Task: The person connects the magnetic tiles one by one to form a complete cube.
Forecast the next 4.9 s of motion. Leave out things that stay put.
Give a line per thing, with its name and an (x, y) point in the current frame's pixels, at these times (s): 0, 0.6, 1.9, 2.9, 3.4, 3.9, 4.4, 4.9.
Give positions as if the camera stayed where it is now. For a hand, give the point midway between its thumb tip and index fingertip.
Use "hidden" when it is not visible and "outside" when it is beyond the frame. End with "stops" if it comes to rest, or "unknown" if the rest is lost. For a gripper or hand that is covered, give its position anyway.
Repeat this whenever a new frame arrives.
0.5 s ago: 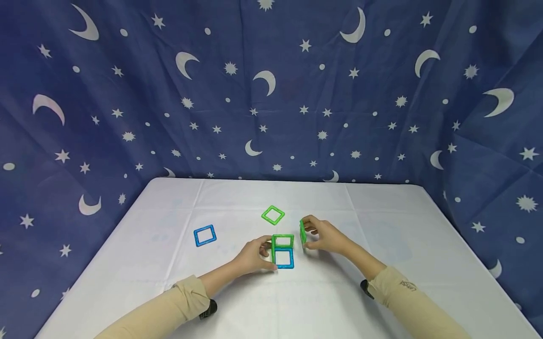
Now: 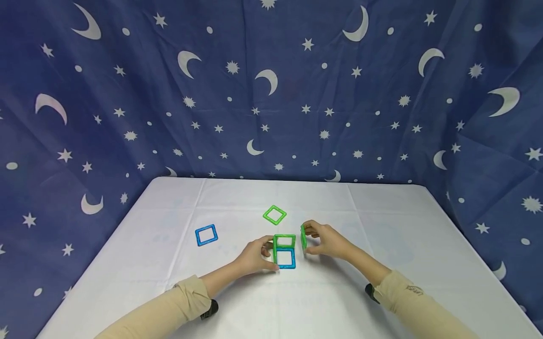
green square magnetic tile: (304, 239) (299, 246) (295, 249) (296, 248) (295, 248) (295, 248) (295, 245) (292, 243)
left hand: (276, 253) (276, 252) (276, 251) (276, 251) (276, 250) (276, 251) (277, 243) (272, 239)
right hand: (301, 240) (297, 249) (292, 252) (293, 252) (292, 251) (292, 250) (292, 246) (290, 242)

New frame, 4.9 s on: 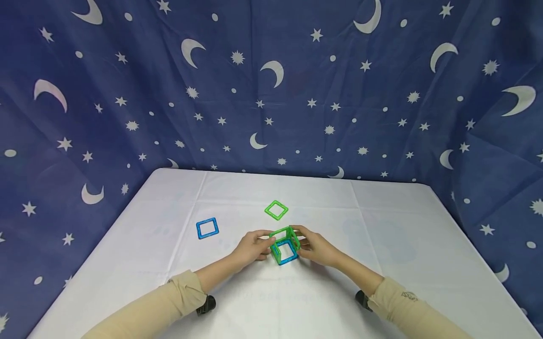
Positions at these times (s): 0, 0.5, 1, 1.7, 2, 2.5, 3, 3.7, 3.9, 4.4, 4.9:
green square magnetic tile: (294, 239) (291, 236) (288, 238) (282, 240) stops
left hand: (274, 235) (274, 239) (268, 246) (272, 245) stops
right hand: (292, 238) (289, 235) (282, 234) (279, 238) (283, 239) (292, 229) (288, 219) (278, 210) (273, 212) (274, 215) (281, 211)

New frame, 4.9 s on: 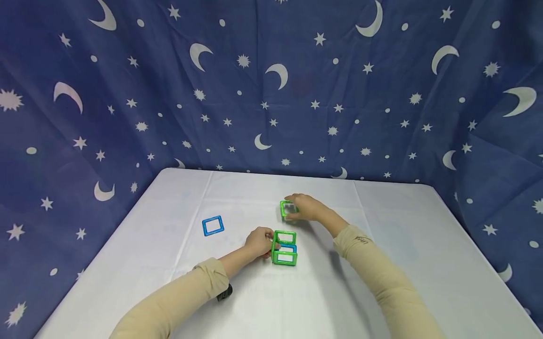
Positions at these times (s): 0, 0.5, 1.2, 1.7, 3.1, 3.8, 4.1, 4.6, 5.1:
green and blue magnetic tile assembly: (284, 248) (284, 248) (285, 248) (285, 248) (287, 237) stops
green square magnetic tile: (285, 237) (285, 237) (286, 236) (286, 236) (286, 227) stops
green square magnetic tile: (289, 210) (298, 213) (303, 216) (305, 220) (302, 231) stops
left hand: (278, 245) (278, 245) (278, 244) (278, 243) (278, 232) (278, 232) (274, 232) (281, 236) (281, 235)
right hand: (285, 210) (293, 212) (298, 214) (302, 217) (299, 229) (296, 233) (296, 232) (298, 241) (298, 243)

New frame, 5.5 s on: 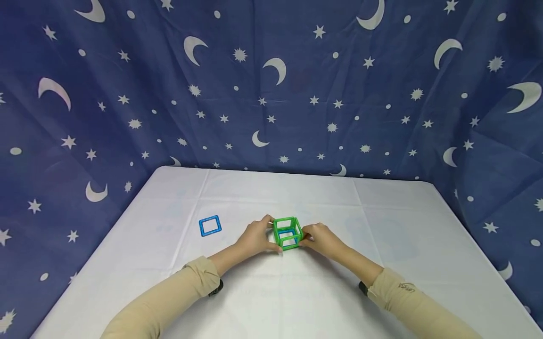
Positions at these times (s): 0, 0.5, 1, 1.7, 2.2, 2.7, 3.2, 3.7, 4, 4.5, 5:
left hand: (279, 236) (279, 239) (278, 235) (279, 236) (281, 241) (275, 242) (252, 236) (222, 225) (212, 225) (209, 226) (214, 226)

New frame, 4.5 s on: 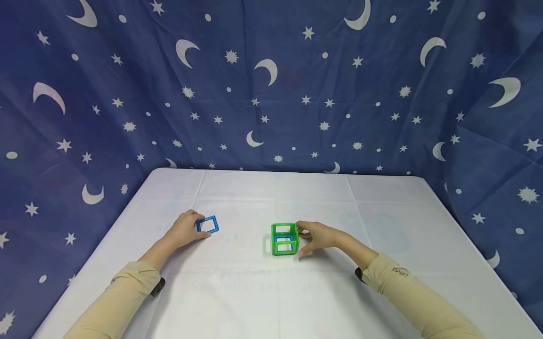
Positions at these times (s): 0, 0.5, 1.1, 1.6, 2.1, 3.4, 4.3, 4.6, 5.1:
blue square magnetic tile: (207, 225) (213, 224) (226, 226) (242, 222) (261, 227) (284, 232) stops
left hand: (206, 226) (211, 225) (225, 226) (242, 224) (260, 229) (285, 234) (275, 240) (275, 242) (274, 255)
right hand: (295, 241) (295, 242) (295, 242) (294, 242) (293, 241) (291, 241) (296, 240) (295, 241) (292, 253)

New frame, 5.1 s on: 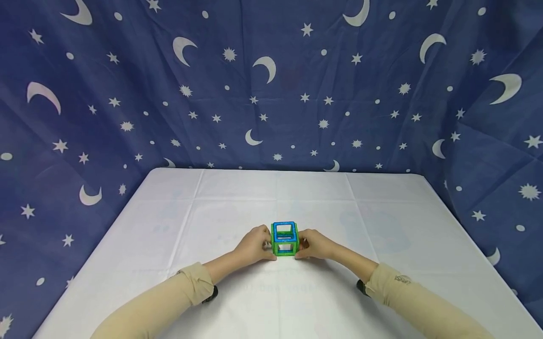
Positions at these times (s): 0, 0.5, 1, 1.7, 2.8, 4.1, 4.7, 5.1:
left hand: (274, 254) (277, 253) (268, 237) (271, 233) (279, 242) (281, 239) (271, 231) (271, 235)
right hand: (292, 253) (292, 252) (299, 238) (287, 233) (291, 242) (281, 226) (296, 221) (293, 233)

